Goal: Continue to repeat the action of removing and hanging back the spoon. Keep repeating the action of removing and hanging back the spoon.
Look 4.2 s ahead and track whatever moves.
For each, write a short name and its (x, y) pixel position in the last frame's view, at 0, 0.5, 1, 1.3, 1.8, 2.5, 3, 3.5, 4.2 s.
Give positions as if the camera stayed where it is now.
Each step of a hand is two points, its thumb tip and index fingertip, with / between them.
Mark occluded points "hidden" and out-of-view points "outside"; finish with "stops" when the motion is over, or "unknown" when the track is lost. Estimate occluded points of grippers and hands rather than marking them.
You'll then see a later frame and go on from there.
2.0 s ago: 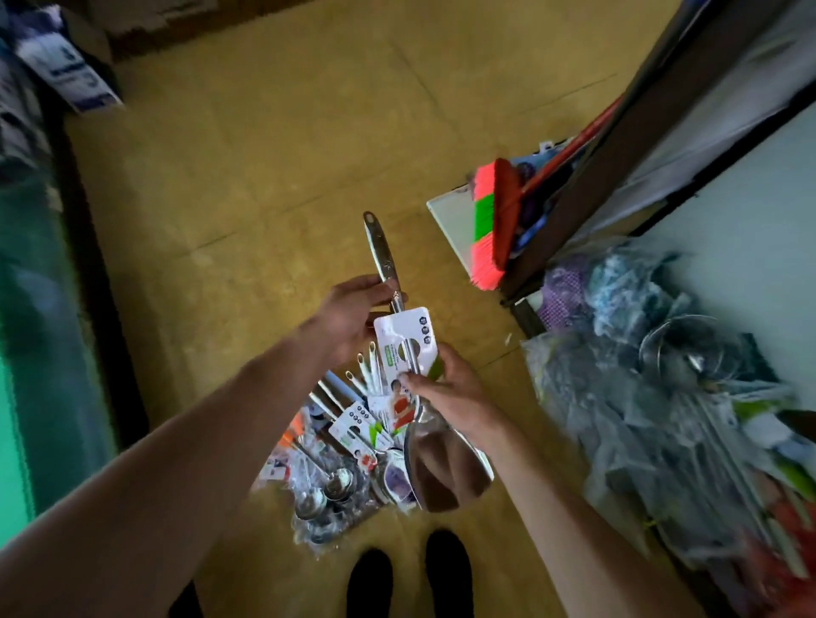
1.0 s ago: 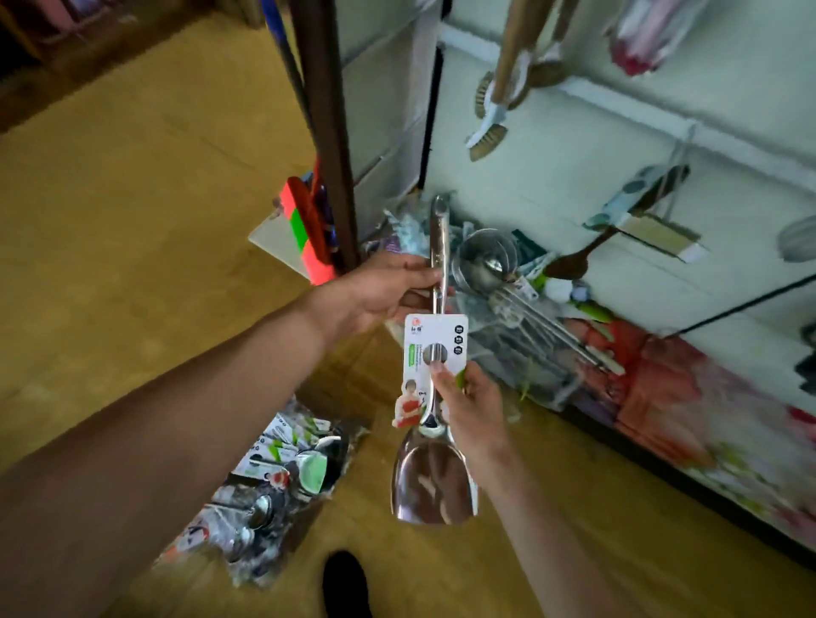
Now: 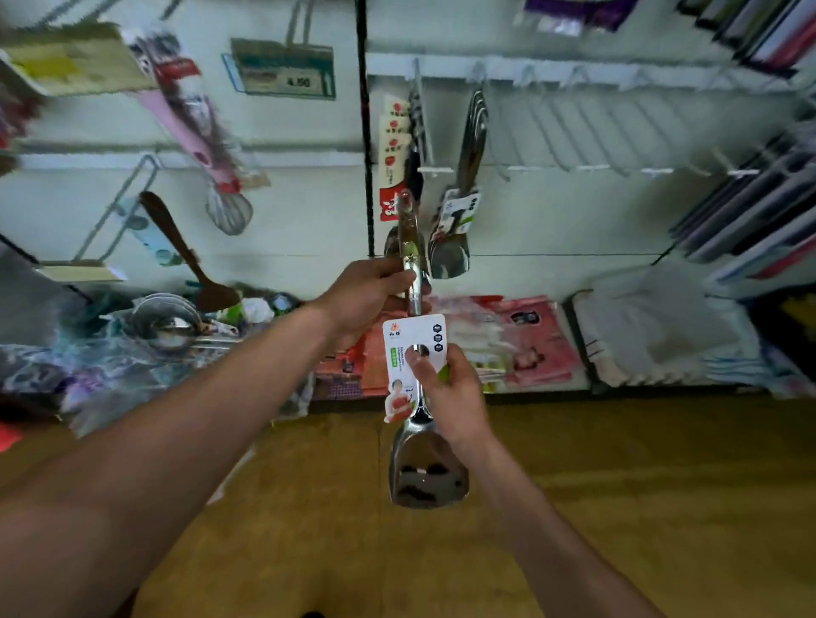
steel spatula with white card label: (418, 357) (471, 303) (502, 274) (498, 242) (482, 203) (411, 216) hidden hidden hidden
left hand: (411, 277)/(421, 279) (490, 260)/(486, 261) (488, 246)/(489, 245) (478, 218)/(481, 220) (461, 196)/(460, 191) (157, 317)/(140, 311) outside outside outside
right hand: (412, 356)/(416, 350) (458, 320)/(460, 324) (477, 306)/(476, 308) (471, 271)/(474, 279) (460, 236)/(468, 237) (195, 339)/(200, 314) outside outside outside

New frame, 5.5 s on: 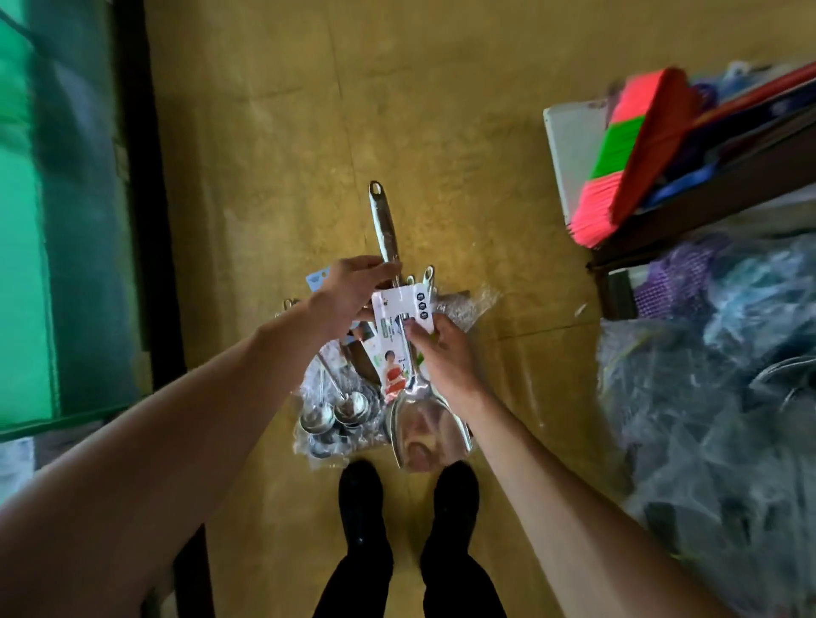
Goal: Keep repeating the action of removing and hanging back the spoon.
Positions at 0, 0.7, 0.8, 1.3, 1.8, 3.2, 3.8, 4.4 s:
steel spatula with white card label: (404, 329) (548, 273) (567, 275) (670, 372) outside hidden hidden hidden
left hand: (401, 267)/(394, 275) (657, 106)/(637, 111) (678, 97)/(660, 106) (779, 220)/(771, 225) outside unknown
right hand: (403, 319)/(409, 328) (558, 254)/(447, 233) (546, 241)/(465, 222) (653, 398)/(639, 377) outside unknown

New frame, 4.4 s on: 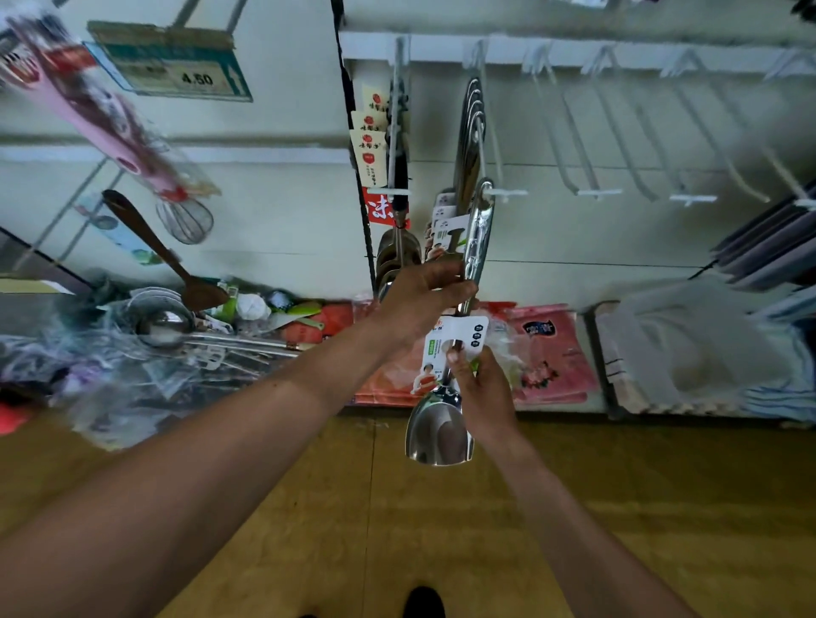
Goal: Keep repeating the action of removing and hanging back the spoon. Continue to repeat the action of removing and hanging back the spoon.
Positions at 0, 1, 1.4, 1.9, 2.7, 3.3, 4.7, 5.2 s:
steel spatula with white card label: (459, 336) (464, 250) (464, 225) stops
left hand: (469, 290)/(472, 280) (466, 234)/(460, 209) (297, 290)/(295, 284) outside outside outside outside outside
right hand: (448, 348)/(450, 350) (450, 277)/(467, 271) (313, 339)/(318, 344) outside outside outside outside outside

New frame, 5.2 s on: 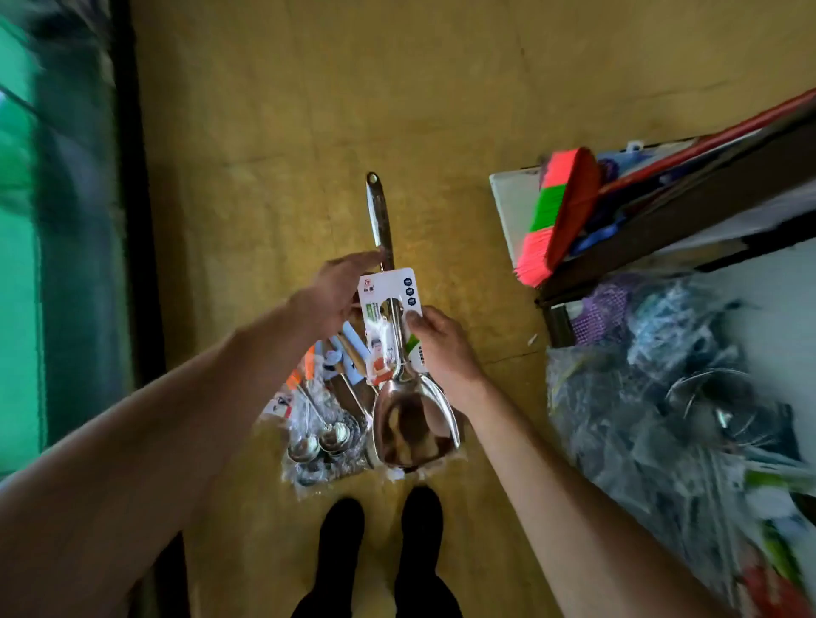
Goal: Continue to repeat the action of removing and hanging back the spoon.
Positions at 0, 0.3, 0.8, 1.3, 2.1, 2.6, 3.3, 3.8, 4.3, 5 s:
steel spatula with white card label: (394, 325) (416, 316) (515, 407) (536, 428) outside outside outside outside outside outside
left hand: (387, 254)/(391, 265) (416, 236)/(418, 252) (592, 293)/(577, 283) (615, 336)/(613, 330) outside outside unknown
right hand: (406, 312)/(402, 326) (425, 308)/(420, 317) (490, 390)/(437, 368) (554, 453)/(515, 436) outside outside outside outside outside outside

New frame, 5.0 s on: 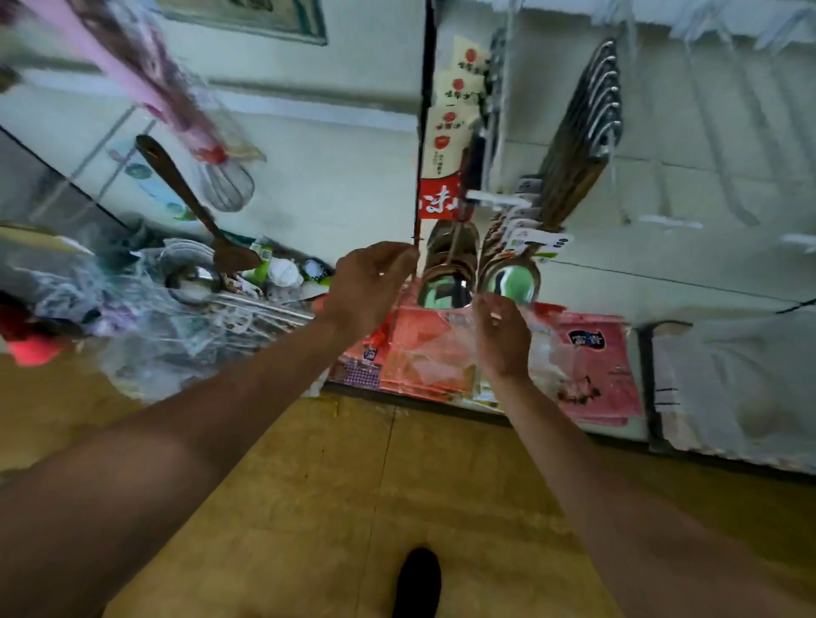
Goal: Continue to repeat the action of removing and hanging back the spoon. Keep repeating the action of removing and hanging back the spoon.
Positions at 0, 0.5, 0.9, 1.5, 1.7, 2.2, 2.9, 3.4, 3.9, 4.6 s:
left hand: (415, 253)/(416, 253) (26, 336)/(31, 313) outside outside outside outside outside outside outside outside
right hand: (475, 299)/(474, 301) (104, 346)/(135, 323) outside outside outside outside outside outside outside outside

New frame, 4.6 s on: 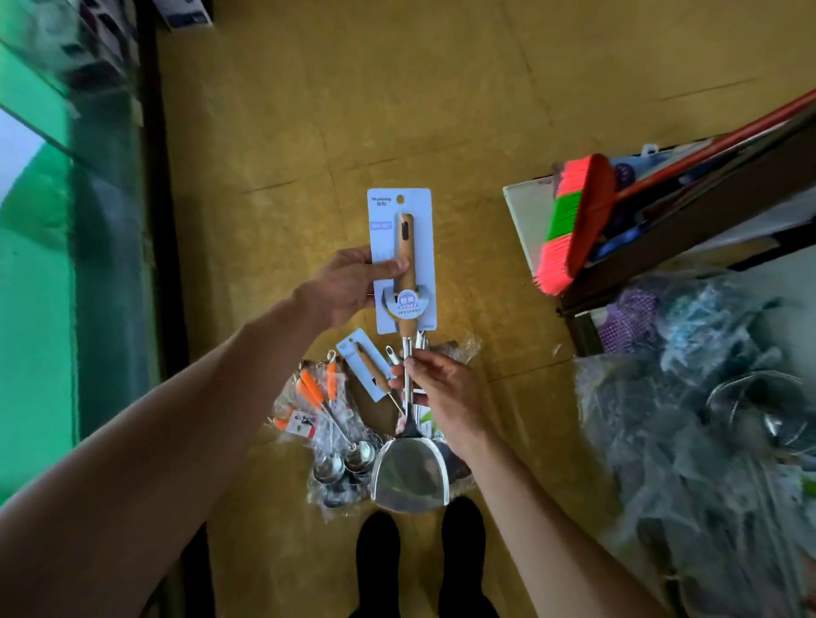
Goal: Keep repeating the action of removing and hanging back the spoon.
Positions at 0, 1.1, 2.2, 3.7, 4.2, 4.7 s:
wooden-handled spatula with blue card: (408, 347) outside hidden hidden hidden hidden
left hand: (406, 269)/(410, 263) outside unknown
right hand: (407, 363)/(400, 360) outside outside unknown

